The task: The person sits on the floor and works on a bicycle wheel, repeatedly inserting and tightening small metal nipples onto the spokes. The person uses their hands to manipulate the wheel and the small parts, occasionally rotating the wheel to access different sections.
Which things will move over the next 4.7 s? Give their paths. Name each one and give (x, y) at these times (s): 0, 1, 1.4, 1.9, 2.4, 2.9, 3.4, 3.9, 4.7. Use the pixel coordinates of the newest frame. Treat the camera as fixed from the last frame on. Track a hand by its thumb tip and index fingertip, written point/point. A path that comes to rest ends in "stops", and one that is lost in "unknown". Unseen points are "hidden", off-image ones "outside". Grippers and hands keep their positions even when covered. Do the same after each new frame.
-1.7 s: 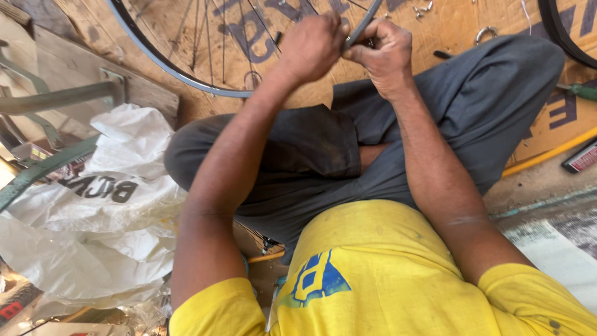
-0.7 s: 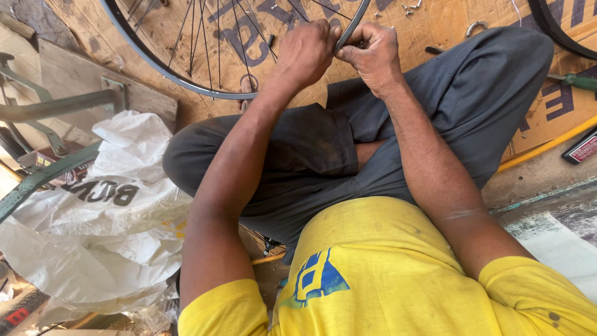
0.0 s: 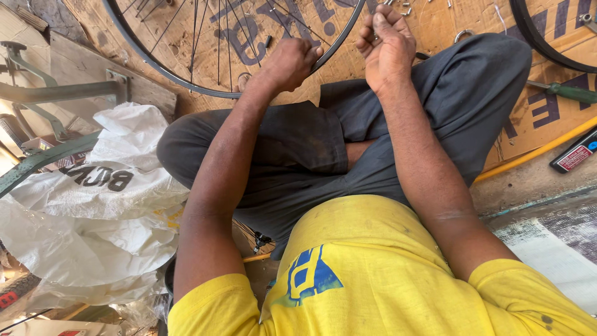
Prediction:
small metal spoke nipples: (377, 35) (380, 34) (381, 34) (342, 68) (327, 52) hidden hidden hidden hidden
left hand: (321, 46)/(311, 57) (318, 35)/(311, 40) (320, 38)/(309, 42) (313, 29)/(305, 36) (309, 28)/(304, 33) (309, 29)/(306, 31) (309, 28)/(305, 31) (312, 37)/(305, 38) (315, 40)/(311, 46)
right hand: (380, 16)/(380, 9) (354, 10)/(359, 13) (389, 9)/(384, 7) (342, 46)/(338, 39) (332, 52)/(328, 46) (318, 54)/(323, 52) stops

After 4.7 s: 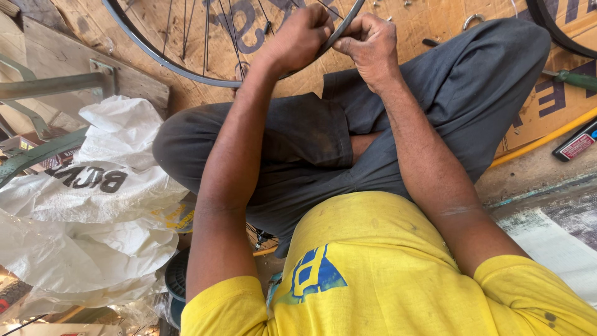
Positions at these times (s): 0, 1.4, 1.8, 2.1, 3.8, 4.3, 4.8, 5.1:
spoked bicycle wheel: (229, 24) (225, 19) (209, 19) (228, 26) (216, 12) (221, 12) (230, 21) (236, 25)
left hand: (329, 25)/(323, 32) (307, 59)/(297, 67) (303, 64)/(292, 69) (300, 60)/(293, 66) unknown
right hand: (336, 39)/(341, 35) outside (368, 2)/outside outside outside outside outside outside

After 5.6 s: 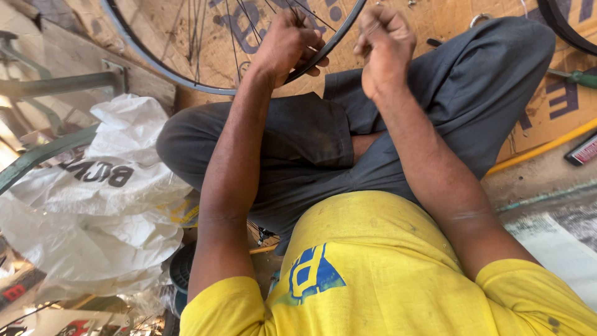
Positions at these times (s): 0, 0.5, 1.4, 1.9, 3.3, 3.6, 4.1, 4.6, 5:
spoked bicycle wheel: (229, 26) (223, 37) (223, 40) (224, 35) (211, 13) (209, 16) (217, 18) (227, 21) (221, 23)
left hand: (319, 28)/(315, 31) (321, 18)/(323, 24) (322, 15)/(325, 25) (316, 11)/(315, 15) (322, 22)/(317, 26) outside/(313, 13) (328, 20)/(314, 32) (322, 32)/(322, 33) (311, 21)/(298, 16)
right hand: (366, 16)/(367, 17) (348, 43)/(351, 39) (327, 47)/(336, 48) (329, 42)/(341, 35) (330, 32)/(338, 25) (330, 32)/(337, 27) (328, 36)/(335, 30) (334, 39)/(338, 35) (304, 75)/(306, 71)

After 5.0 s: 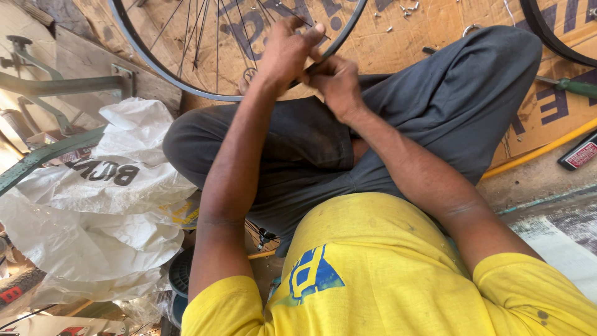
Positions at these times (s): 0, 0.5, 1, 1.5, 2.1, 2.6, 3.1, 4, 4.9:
left hand: (317, 28)/(305, 25) (318, 32)/(312, 41) (309, 15)/(311, 22) (312, 16)/(315, 24) (313, 17)/(314, 31) (322, 28)/(305, 39) (328, 24)/(316, 38) stops
right hand: (308, 79)/(311, 76) (341, 57)/(339, 55) (365, 24)/(358, 18) (334, 43)/(337, 39) (320, 42)/(329, 40) (323, 45)/(333, 41) (322, 46)/(333, 40) (324, 42)/(332, 37) (328, 42)/(335, 35)

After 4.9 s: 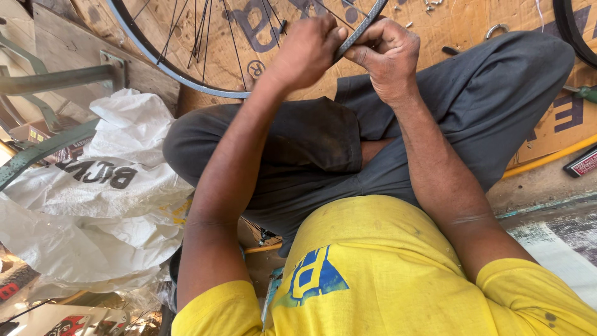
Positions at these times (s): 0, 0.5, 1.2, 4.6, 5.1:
spoked bicycle wheel: (243, 28) (243, 30) (250, 30) (217, 9) (245, 27)
left hand: (344, 26)/(333, 38) (332, 19)/(332, 30) (342, 42)/(334, 49) outside (325, 23)/(328, 32)
right hand: (348, 46)/(356, 39) (348, 46)/(357, 40) (363, 44)/(373, 42) outside (374, 42)/(370, 28)

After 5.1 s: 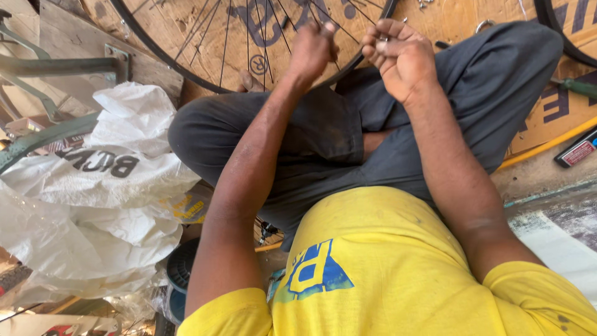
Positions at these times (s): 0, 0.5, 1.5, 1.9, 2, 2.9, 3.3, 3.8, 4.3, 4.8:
spoked bicycle wheel: (252, 26) (263, 31) (252, 23) (255, 23) (258, 21) (283, 16) (285, 9) outside outside outside
small metal spoke nipples: (382, 39) hidden hidden (367, 38) hidden hidden hidden hidden hidden hidden
left hand: (329, 25)/(332, 34) (346, 36)/(341, 42) outside/(345, 14) (348, 5)/(347, 17) (349, 6)/(346, 16) (370, 2)/(362, 13) outside/(370, 10) (378, 6)/(362, 14) (382, 18)/(366, 33) (386, 17)/(370, 27)
right hand: (377, 42)/(373, 29) (417, 15)/(413, 19) (378, 30)/(379, 26) (372, 40)/(374, 40) (369, 41)/(372, 41) (374, 37)/(391, 36) (378, 35)/(398, 26) (376, 35)/(393, 26) (376, 35)/(395, 27) (382, 35)/(398, 24)

